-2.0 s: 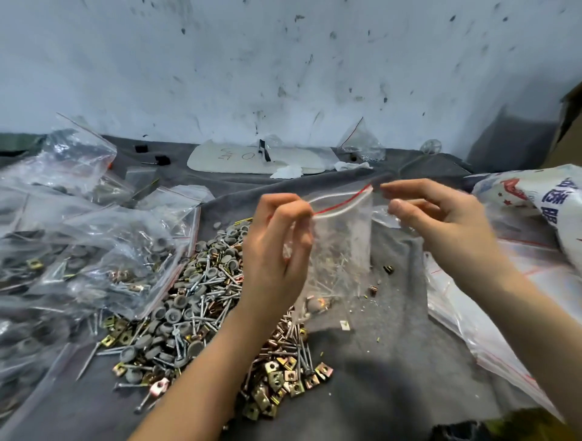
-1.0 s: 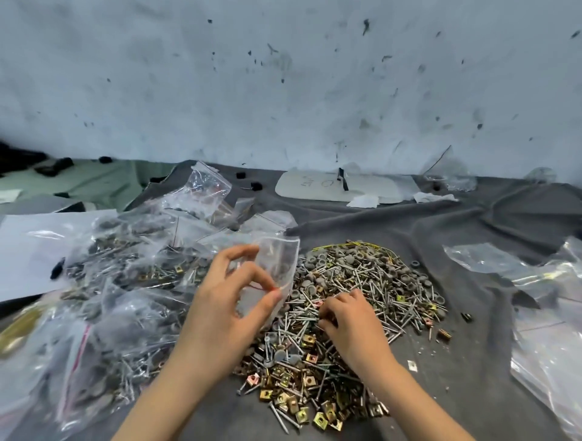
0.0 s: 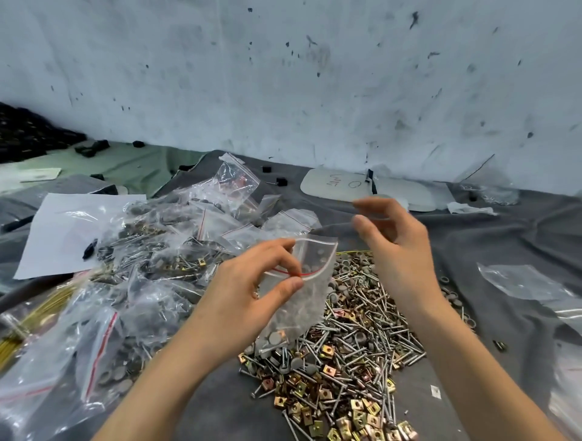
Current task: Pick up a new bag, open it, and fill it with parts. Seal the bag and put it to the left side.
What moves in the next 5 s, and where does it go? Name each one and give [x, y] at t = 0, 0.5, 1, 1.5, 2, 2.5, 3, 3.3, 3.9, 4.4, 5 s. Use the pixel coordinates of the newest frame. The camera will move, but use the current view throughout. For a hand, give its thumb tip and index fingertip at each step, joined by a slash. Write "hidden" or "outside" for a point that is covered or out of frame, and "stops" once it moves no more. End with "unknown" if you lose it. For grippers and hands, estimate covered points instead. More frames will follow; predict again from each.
clear zip bag with red seal: [296, 293] [297, 294] [301, 300] [300, 292] [320, 292] [306, 291] [314, 292] [305, 294] [308, 294] [306, 302] [341, 269]
left hand: [304, 282]/[304, 280] [304, 276]/[301, 275] [313, 281]/[312, 280] [306, 274]/[303, 276] [329, 294]/[326, 292] [307, 281]/[305, 281] [320, 295]/[318, 292] [306, 284]/[308, 283] [306, 293]/[309, 290] [305, 291]/[308, 290] [310, 241]/[287, 182]
right hand: [350, 220]/[350, 206] [329, 292]/[330, 293] [307, 247]/[313, 241] [352, 332]/[358, 329] [357, 250]/[358, 239] [297, 347]/[294, 339] [342, 264]/[349, 258] [335, 284]/[335, 275] [333, 302]/[335, 299] [327, 280]/[327, 271] [377, 223]/[377, 199]

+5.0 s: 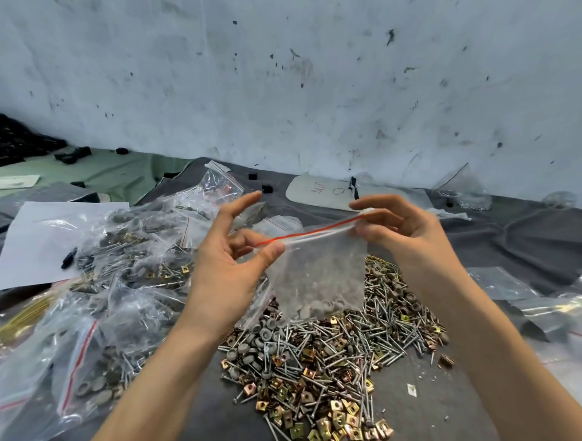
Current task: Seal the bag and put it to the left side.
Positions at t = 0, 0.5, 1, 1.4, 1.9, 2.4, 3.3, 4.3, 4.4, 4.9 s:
clear zip bag with red seal: [316, 273] [329, 319] [334, 328] [331, 336] [329, 335] [327, 335] [329, 342] [328, 338] [331, 347] [337, 352]
left hand: [287, 247]/[265, 192] [318, 278]/[298, 214] [308, 288]/[307, 288] [320, 295]/[316, 296] [318, 293]/[320, 294] [317, 298]/[319, 298] [337, 298]/[333, 300] [340, 293]/[327, 306] [348, 300]/[336, 315] [327, 319]/[304, 344]
right hand: [350, 230]/[349, 207] [346, 277]/[339, 265] [324, 293]/[328, 290] [318, 295]/[321, 295] [324, 297]/[329, 294] [331, 309]/[341, 307] [333, 312]/[333, 304] [353, 292]/[343, 309] [345, 297]/[332, 317] [363, 292]/[351, 316]

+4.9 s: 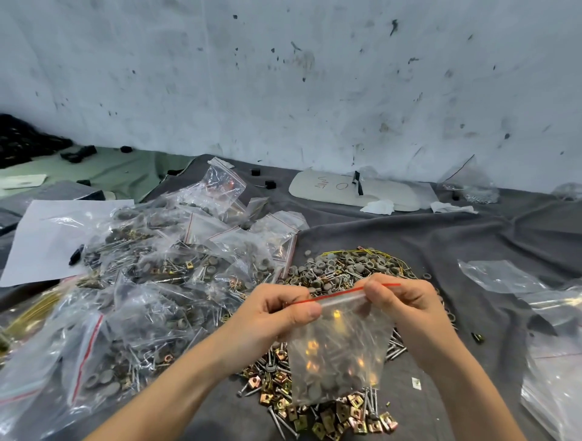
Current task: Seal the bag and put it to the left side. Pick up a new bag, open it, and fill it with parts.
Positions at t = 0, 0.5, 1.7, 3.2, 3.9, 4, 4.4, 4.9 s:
clear zip bag with red seal: [338, 344] [330, 360] [347, 297] [195, 250] [178, 247] stops
clear zip bag with red seal: [499, 276] [499, 276] [499, 276] [499, 276] [499, 276] [499, 276] [499, 276] [495, 229]
left hand: [328, 311]/[305, 337] [336, 317]/[339, 330] [301, 326]/[316, 329] [161, 279]/[161, 268] [328, 370]/[328, 318] [329, 371]/[330, 321] [329, 371]/[334, 326] [330, 369]/[333, 328]
right hand: [365, 284]/[353, 309] [331, 310]/[325, 327] [342, 293]/[315, 278] [379, 315]/[340, 307] [527, 346]/[526, 348] [529, 347]/[520, 326] [492, 303]/[488, 299] [539, 223]/[542, 225]

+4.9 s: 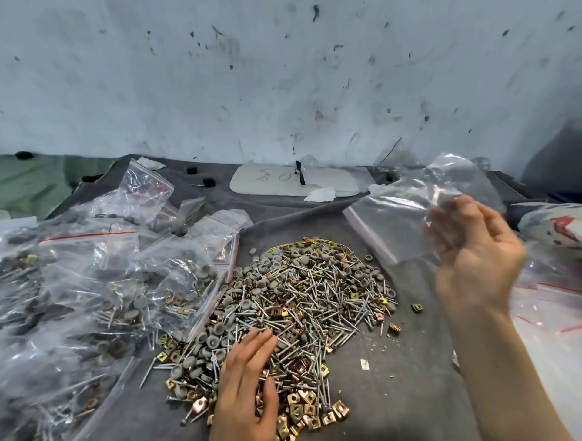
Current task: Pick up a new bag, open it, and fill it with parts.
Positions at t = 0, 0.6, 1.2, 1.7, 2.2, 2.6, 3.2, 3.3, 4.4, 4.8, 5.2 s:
clear zip bag with red seal: [414, 211] [334, 393] [319, 409] [335, 378] [306, 427] [310, 416] [299, 408] [305, 410] [284, 417] [287, 418] [288, 425]
left hand: [277, 374]/[277, 331] [331, 413]/[330, 406] [308, 387]/[317, 368] [336, 395]/[333, 385] [313, 387]/[308, 403] [264, 374]/[272, 376] [253, 374]/[263, 365] [254, 379]/[263, 368] [235, 367]/[244, 360] [237, 372]/[245, 367] [246, 370]/[253, 365]
right hand: [450, 200]/[453, 202] [364, 359]/[399, 345] [319, 398]/[326, 403] [349, 376]/[351, 380] [323, 409]/[323, 405] [340, 319]/[330, 314] [315, 289]/[307, 273] [289, 299]/[283, 287] [293, 349]/[287, 332] [294, 351]/[290, 342] [267, 341]/[255, 339]

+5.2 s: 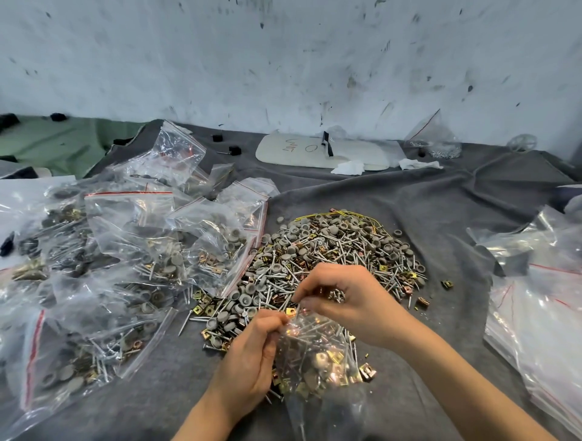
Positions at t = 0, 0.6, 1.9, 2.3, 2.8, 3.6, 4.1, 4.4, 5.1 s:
clear zip bag with red seal: [322, 377] [321, 376] [315, 380] [314, 376] [316, 376] [314, 376] [318, 381] [315, 380] [317, 392]
left hand: [281, 325]/[288, 321] [273, 327]/[284, 324] [270, 324]/[280, 319] [272, 324]/[280, 322] [273, 322]/[279, 322] [266, 325]/[278, 321] [276, 328]/[286, 324] [280, 330]/[289, 322] [281, 333]/[281, 339]
right hand: [303, 301]/[292, 297] [318, 324]/[310, 314] [299, 290]/[295, 298] [327, 299]/[321, 297] [332, 345]/[330, 336] [336, 334]/[325, 325] [316, 284]/[315, 278] [328, 293]/[322, 292] [279, 307]/[278, 303]

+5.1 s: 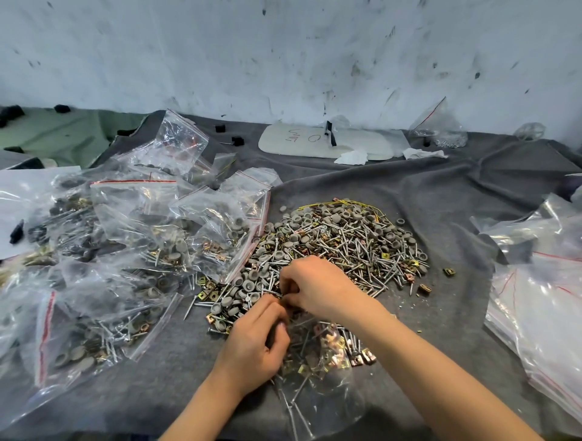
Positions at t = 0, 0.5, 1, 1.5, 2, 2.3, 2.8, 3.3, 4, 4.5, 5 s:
clear zip bag with red seal: [318, 373] [314, 366] [313, 363] [309, 357] stops
long silver screw: hidden hidden hidden hidden hidden hidden hidden hidden [341, 272] [312, 273] hidden
left hand: [284, 317]/[284, 323] [281, 315]/[288, 312] [272, 310]/[281, 304] [270, 306]/[280, 302] stops
right hand: [281, 292]/[281, 288] [289, 268]/[279, 255] [288, 285]/[284, 286] [338, 307]/[345, 310] [351, 328]/[351, 319] [343, 290]/[343, 289] [301, 271]/[298, 269] [348, 345]/[352, 338] [352, 265]/[354, 264] [320, 267]/[315, 264] [335, 295]/[336, 291]

